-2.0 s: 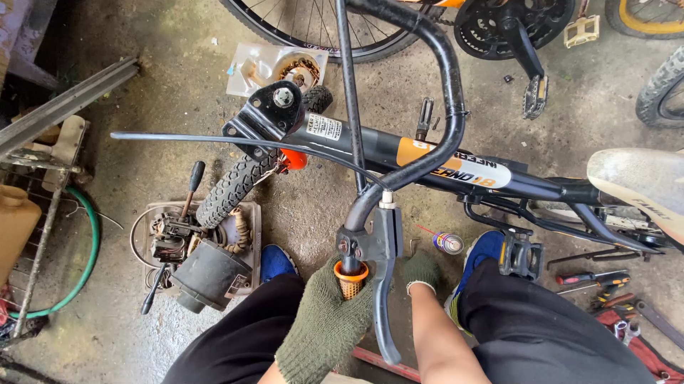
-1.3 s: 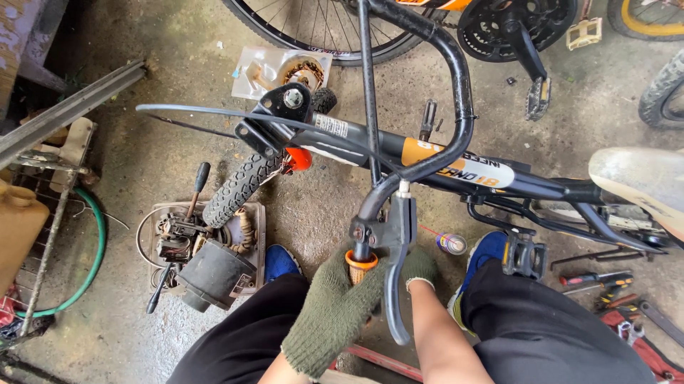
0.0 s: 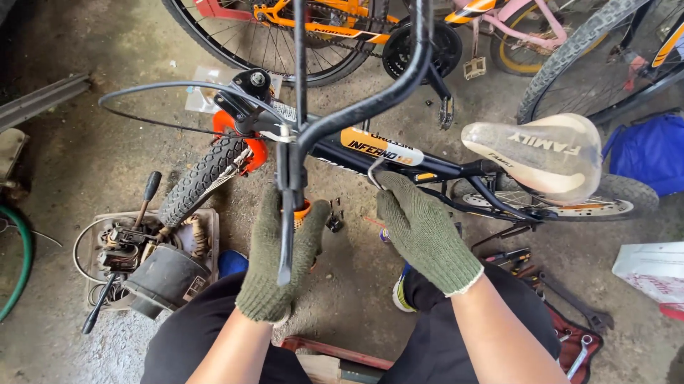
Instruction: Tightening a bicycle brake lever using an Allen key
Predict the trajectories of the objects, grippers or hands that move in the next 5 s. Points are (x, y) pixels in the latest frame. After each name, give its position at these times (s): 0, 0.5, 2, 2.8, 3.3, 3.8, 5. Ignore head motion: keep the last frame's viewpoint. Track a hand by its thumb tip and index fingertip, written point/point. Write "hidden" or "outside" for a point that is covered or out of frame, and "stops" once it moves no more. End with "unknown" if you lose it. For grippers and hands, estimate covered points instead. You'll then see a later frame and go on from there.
silver Allen key: (376, 178) (326, 154) (362, 264) (358, 263) (356, 263) (364, 260) (365, 245)
black handlebar with brake lever and orange grips: (347, 115) (316, 106) (330, 118) (337, 114) (341, 117) (338, 111) (348, 113)
left hand: (326, 206)/(306, 205) (311, 194)/(303, 195) (277, 171)/(294, 144) (299, 200)/(302, 182) (308, 201)/(295, 176) (286, 184)/(307, 193) (297, 199)/(297, 179)
right hand: (383, 202)/(375, 180) (345, 178)/(334, 165) (347, 185)/(342, 203) (328, 177)/(315, 185) (330, 197)/(310, 196) (325, 176)/(313, 175) (344, 173)/(341, 187)

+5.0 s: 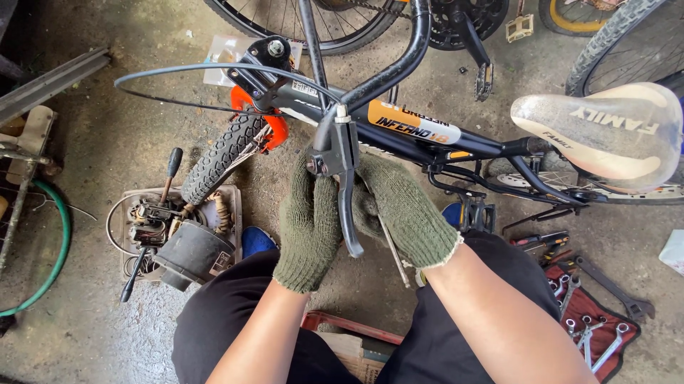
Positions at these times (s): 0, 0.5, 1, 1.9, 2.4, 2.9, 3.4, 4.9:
silver Allen key: (388, 237) (375, 254) (362, 246) (357, 158) (363, 200) (397, 247) (413, 243) (387, 257)
black handlebar with brake lever and orange grips: (372, 87) (378, 92) (365, 88) (362, 97) (372, 84) (381, 89) (388, 90) (385, 93)
left hand: (315, 184)/(315, 162) (324, 183)/(315, 158) (338, 189)/(326, 169) (335, 183)/(340, 163) (314, 184)/(320, 166) (344, 184)/(321, 146) (326, 168)/(334, 146) (356, 192)/(338, 149)
right hand: (366, 157)/(363, 173) (360, 167)/(348, 166) (348, 164)/(343, 172) (342, 177)/(346, 147) (357, 150)/(351, 152) (360, 151)/(362, 188) (363, 154)/(371, 187) (366, 167)/(356, 182)

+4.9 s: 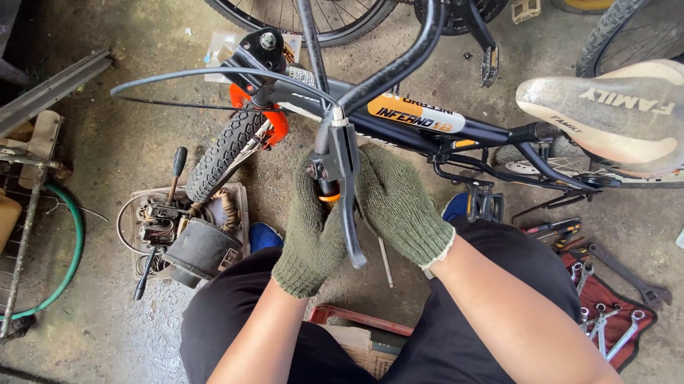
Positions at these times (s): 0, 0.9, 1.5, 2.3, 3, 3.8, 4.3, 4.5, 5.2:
silver Allen key: (383, 254) hidden hidden (348, 159) (343, 158) (343, 140) (343, 139) (338, 138) (349, 134)
black handlebar with brake lever and orange grips: (374, 85) (348, 80) (351, 81) (344, 84) (345, 85) (343, 84) (343, 83) (342, 81) (350, 84)
left hand: (348, 189)/(328, 145) (322, 180)/(324, 162) (336, 195)/(298, 155) (333, 188)/(296, 153) (330, 185)/(295, 150) (325, 186)/(294, 150) (328, 188)/(294, 152) (325, 187)/(291, 152) (323, 188)/(285, 155)
right hand: (359, 163)/(349, 178) (343, 161)/(342, 142) (345, 168)/(359, 141) (354, 181)/(337, 160) (347, 178)/(322, 150) (351, 143)/(340, 115) (334, 139)/(330, 119) (340, 145)/(340, 115) (343, 150)/(343, 129)

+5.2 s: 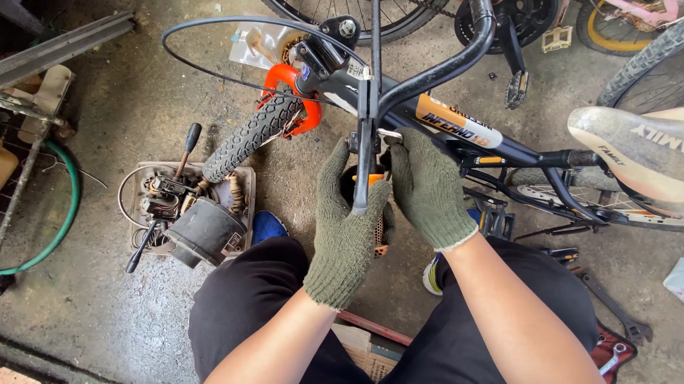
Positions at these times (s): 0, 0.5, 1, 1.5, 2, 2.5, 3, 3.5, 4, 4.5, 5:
silver Allen key: (392, 134) (418, 230) (423, 231) (439, 214) (444, 216) (443, 210) (388, 195) (419, 133) (413, 133) (429, 238) (411, 222)
left hand: (372, 185)/(333, 146) (379, 186)/(340, 147) (383, 186)/(350, 148) (376, 191)/(348, 155) (384, 194)/(355, 155) (380, 187)/(349, 148) (375, 174)/(351, 135) (377, 166)/(349, 132) (378, 171)/(346, 136) stops
right hand: (384, 150)/(386, 129) (397, 145)/(391, 144) (404, 158)/(398, 169) (434, 161)/(397, 170) (401, 173)/(401, 184) (408, 179)/(382, 179) (374, 209)/(370, 201) (417, 153)/(408, 137) (417, 151)/(418, 110) (393, 139)/(385, 135) (413, 141)/(386, 148)

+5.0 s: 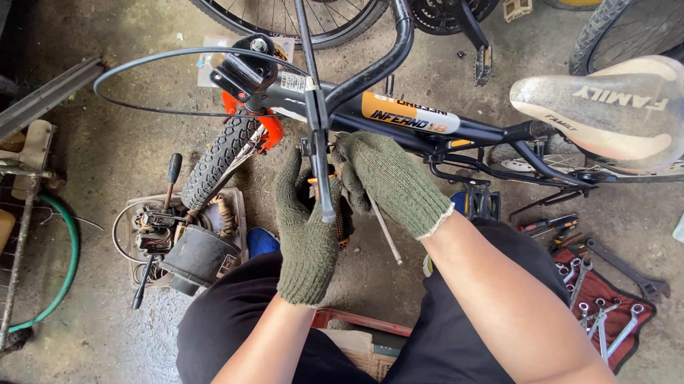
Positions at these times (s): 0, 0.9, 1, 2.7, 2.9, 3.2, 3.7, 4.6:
silver Allen key: (381, 219) (391, 221) (385, 226) (373, 220) (370, 219) (361, 201) (362, 203) (359, 163)
black handlebar with brake lever and orange grips: (355, 85) (364, 86) (360, 85) (368, 77) (363, 78) (369, 75) (365, 79) (373, 77)
left hand: (330, 180)/(299, 148) (340, 182)/(304, 154) (344, 182)/(323, 158) (353, 179)/(321, 146) (350, 183)/(323, 149) (337, 171)/(307, 142) (337, 171)/(312, 142) (342, 178)/(326, 147)
right hand: (368, 139)/(345, 150) (351, 142)/(349, 166) (349, 143)/(343, 167) (352, 148)/(351, 153) (355, 151)/(342, 138) (353, 164)/(351, 142) (356, 170)/(341, 148) (331, 249)/(315, 219)

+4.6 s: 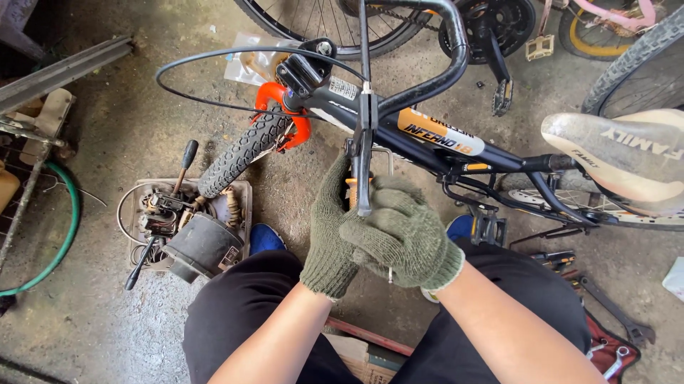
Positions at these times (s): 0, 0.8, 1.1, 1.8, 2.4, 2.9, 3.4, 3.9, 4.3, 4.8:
silver Allen key: (390, 176) (460, 211) (442, 189) (406, 146) hidden hidden (405, 88) (407, 76) (414, 81) (445, 91)
black handlebar with brake lever and orange grips: (408, 96) (407, 88) (398, 95) (394, 108) (380, 91) (368, 104) (379, 105) (395, 103) (399, 107) (399, 108)
left hand: (365, 189)/(351, 157) (395, 177)/(359, 152) (377, 188)/(348, 150) (377, 198)/(354, 165) (370, 170)/(361, 156) (372, 170)/(356, 142) (368, 187)/(366, 181) (365, 181)/(360, 177) (365, 182)/(360, 174) (364, 185)/(359, 171)
right hand: (351, 257)/(340, 225) (404, 162)/(382, 166) (453, 60)/(418, 85) (483, 68)/(450, 53) (489, 50)/(455, 47) (431, 16)/(402, 57) (395, 79)/(399, 74) (367, 139)/(366, 126) (374, 136)/(366, 131) (394, 136)/(386, 128)

